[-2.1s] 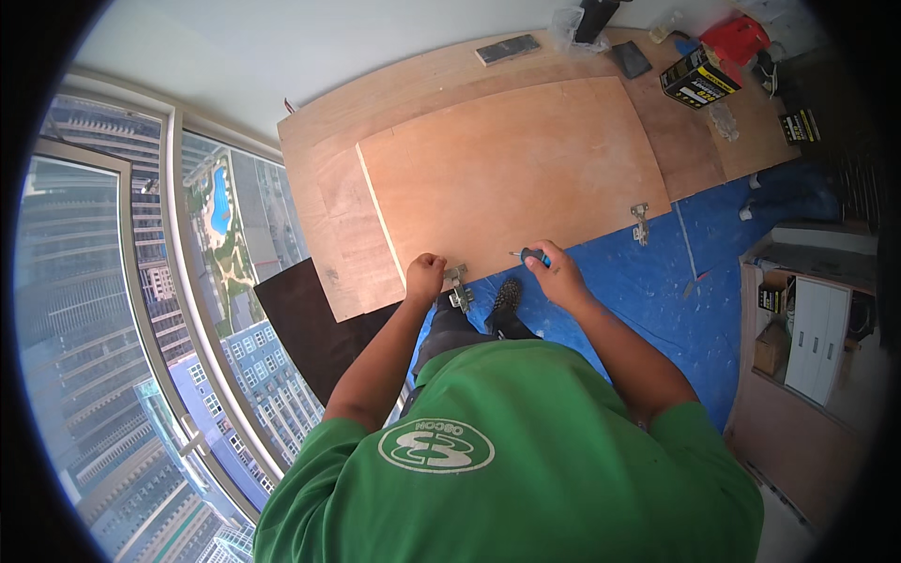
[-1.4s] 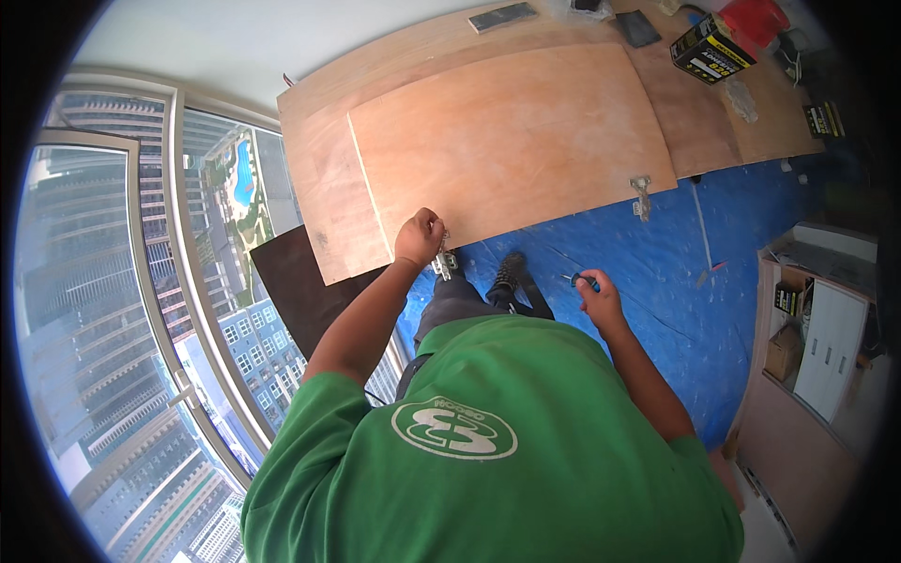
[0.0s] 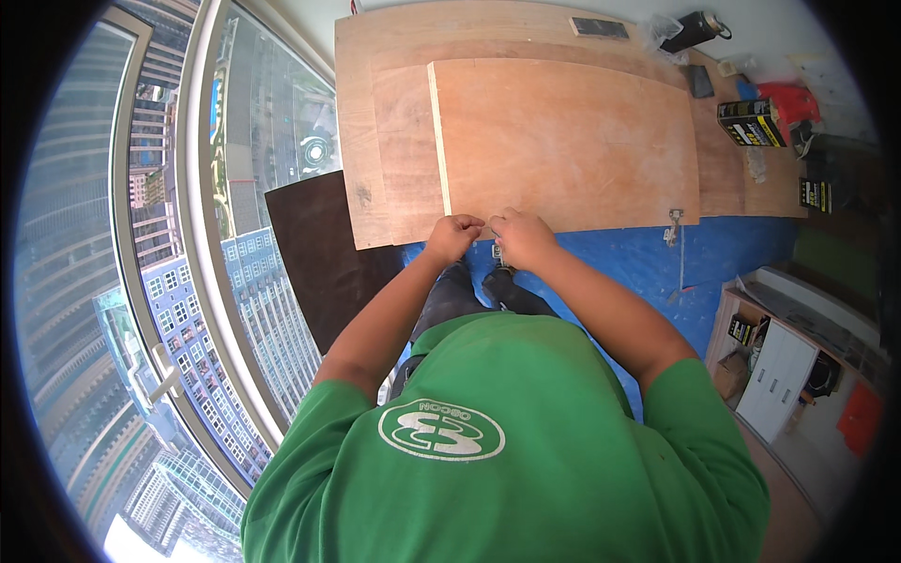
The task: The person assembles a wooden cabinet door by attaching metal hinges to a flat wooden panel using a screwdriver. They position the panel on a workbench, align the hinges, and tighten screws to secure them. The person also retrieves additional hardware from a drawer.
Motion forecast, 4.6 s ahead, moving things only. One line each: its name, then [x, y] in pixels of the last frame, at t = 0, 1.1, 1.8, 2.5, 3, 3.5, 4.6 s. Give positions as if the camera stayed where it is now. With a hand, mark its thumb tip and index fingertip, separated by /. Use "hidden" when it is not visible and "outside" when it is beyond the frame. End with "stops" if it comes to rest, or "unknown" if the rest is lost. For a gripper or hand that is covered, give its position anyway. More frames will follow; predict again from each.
left hand: [477, 229]/[480, 226] [485, 246]/[487, 244] [501, 231]/[503, 230] [502, 227]/[506, 225] [501, 229]/[504, 226] stops
right hand: [497, 242]/[501, 230] [507, 230]/[517, 232] [501, 231]/[515, 222] [506, 233]/[519, 220] [509, 237]/[517, 226] [508, 232]/[519, 231] [497, 223]/[507, 220]

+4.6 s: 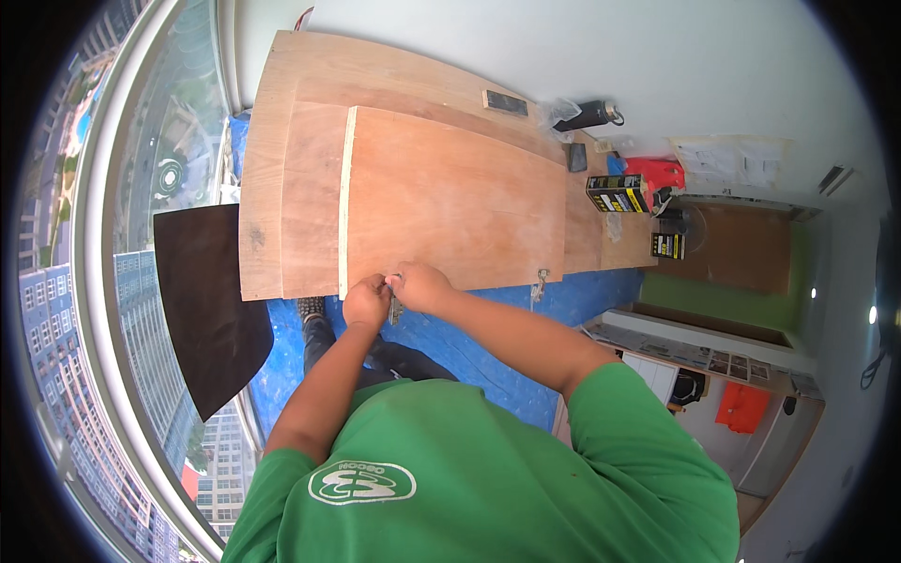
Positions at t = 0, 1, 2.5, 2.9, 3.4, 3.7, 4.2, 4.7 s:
blue-handled screwdriver: [390, 280] [393, 280] hidden hidden hidden hidden [419, 281] [492, 363]
right hand: [392, 282]/[400, 279] [392, 286]/[399, 284] [385, 296]/[380, 283] [378, 290]/[378, 280] [381, 294]/[368, 284] [378, 291]/[375, 282] [424, 294]/[426, 278] [491, 370]/[492, 362]

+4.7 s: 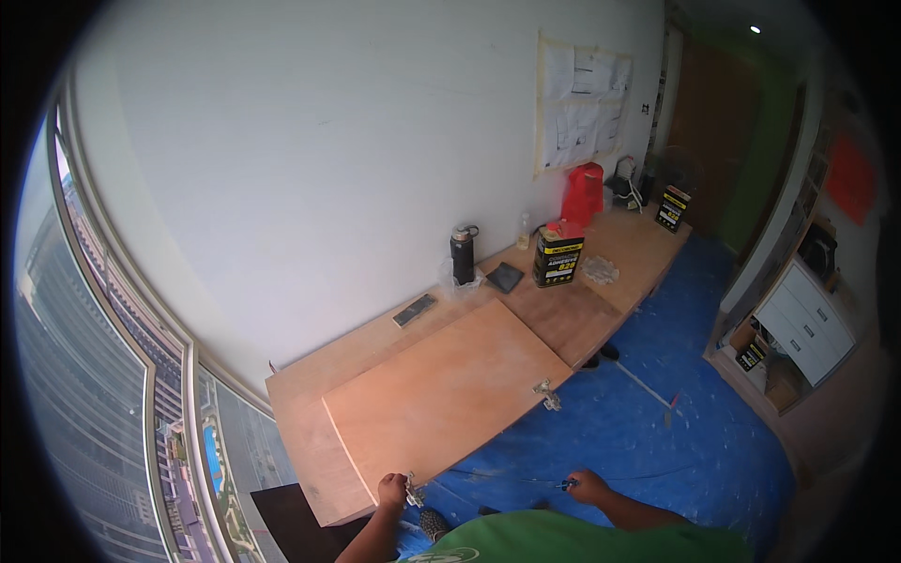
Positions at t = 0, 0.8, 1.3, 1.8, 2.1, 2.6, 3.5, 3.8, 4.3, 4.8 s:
blue-handled screwdriver: [565, 484] [608, 422] [630, 383] [544, 256] [468, 189] [531, 247] [628, 350] hidden hidden hidden
left hand: [405, 477]/[405, 481] [536, 417]/[539, 430] [558, 384]/[566, 386] [489, 395]/[493, 391] [517, 433]/[516, 427] [568, 463]/[563, 459] [532, 457]/[530, 452] [537, 440]/[540, 437] [546, 420]/[553, 417] [553, 419]/[564, 416]
right hand: [566, 491]/[567, 483] [615, 530]/[613, 525] [622, 390]/[624, 387] [531, 257]/[538, 268] [457, 186]/[468, 202] [438, 189]/[443, 208] [624, 353]/[631, 351] [669, 370]/[675, 368] [659, 367]/[664, 367] [673, 362]/[674, 361]

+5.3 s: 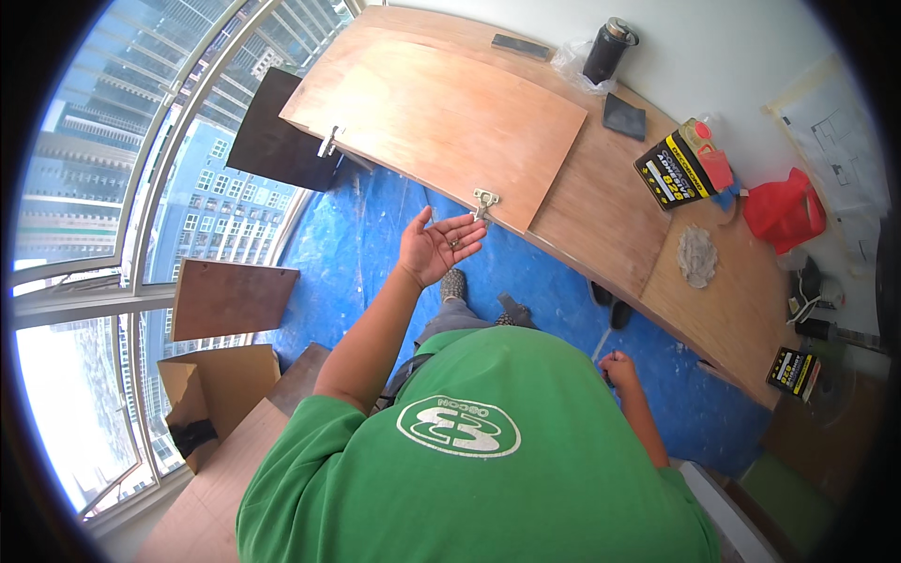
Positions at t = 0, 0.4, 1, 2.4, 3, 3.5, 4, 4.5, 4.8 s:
blue-handled screwdriver: [604, 373] hidden hidden hidden hidden [510, 394] hidden hidden hidden
metal cabinet hinge: [329, 141] [329, 141] [329, 141] [329, 141] [337, 141] [330, 142] [421, 242] [537, 378] [555, 362]
metal cabinet hinge: [484, 204] [484, 204] [484, 212] [331, 151] [331, 155] [322, 143] [436, 227] [556, 369] [570, 358]
left hand: [431, 208]/[472, 219] [461, 215]/[482, 218] [494, 218]/[486, 220] [334, 142]/[329, 142] [343, 144]/[335, 143] [333, 139]/[325, 136] [431, 232]/[421, 219] [549, 373]/[549, 361] [564, 364]/[568, 350]
right hand: [600, 365]/[603, 363] [607, 404]/[609, 404] [617, 415]/[619, 415] [527, 379]/[530, 379] [507, 372]/[512, 373] [491, 395]/[496, 398] [475, 413]/[474, 418] [427, 479]/[421, 479] [423, 466]/[417, 465]

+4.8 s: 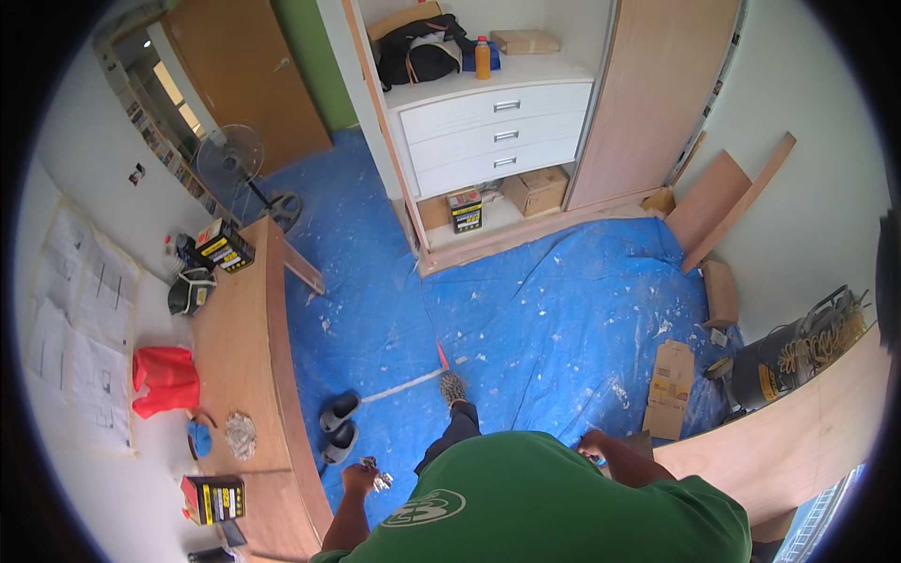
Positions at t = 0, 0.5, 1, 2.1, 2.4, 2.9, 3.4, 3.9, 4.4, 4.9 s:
blue-handled screwdriver: hidden [570, 351] [524, 186] [517, 147] [538, 157] [597, 186] [633, 246] [635, 273] [632, 261] [632, 265]
metal cabinet hinge: [381, 481] [356, 356] [361, 337] [381, 199] [434, 120] [575, 109] [585, 132] stops
metal cabinet hinge: [372, 469] [350, 347] [349, 331] [366, 202] [425, 127] [574, 113] [583, 135] [575, 131] stops
white drawer with metal handle: [505, 106] [505, 106] [505, 106] [511, 144] [529, 157] [562, 170] stops
left hand: [378, 472]/[369, 475] [354, 348]/[345, 353] [357, 329]/[348, 335] [379, 201]/[369, 205] [432, 125]/[426, 122] [569, 114]/[565, 113] [579, 126]/[577, 127] [580, 118]/[580, 121] [580, 120]/[583, 122] [583, 122]/[587, 123]
right hand: [577, 454]/[582, 456] [559, 344]/[561, 344] [518, 176]/[516, 174] [518, 138]/[518, 140] [535, 155]/[533, 156] [586, 190]/[581, 191] [622, 250]/[621, 250] [625, 276]/[625, 276] [623, 263]/[622, 264] [623, 267]/[622, 268]

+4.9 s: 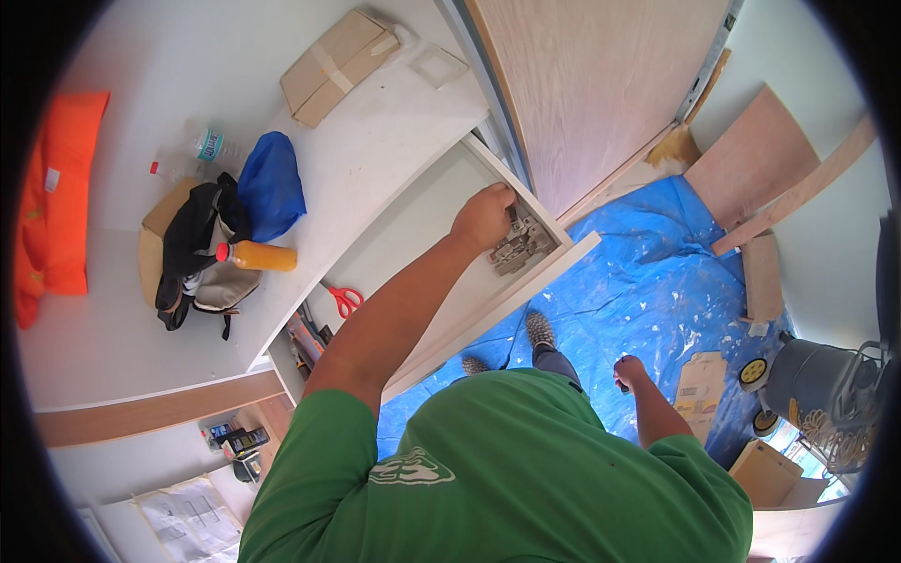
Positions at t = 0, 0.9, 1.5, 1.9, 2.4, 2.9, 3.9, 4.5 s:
blue-handled screwdriver: [622, 384] [618, 380] [564, 187] [460, 181] [431, 192] hidden hidden hidden
white drawer with metal handle: [493, 312] [493, 312] [493, 312] [442, 356] [406, 336] [374, 275] [352, 280] [352, 280]
left hand: [502, 212]/[512, 206] [485, 212]/[506, 194] [401, 338]/[391, 313] [428, 376]/[402, 357] [407, 345]/[379, 323] [357, 276]/[325, 272] [387, 450]/[412, 431] [327, 515]/[337, 504]
right hand: [616, 368]/[614, 371] [611, 364]/[610, 365] [562, 197]/[551, 168] [484, 187]/[482, 184] [487, 237]/[482, 227] [526, 286]/[525, 276] [392, 438]/[406, 422] [335, 449]/[341, 444]

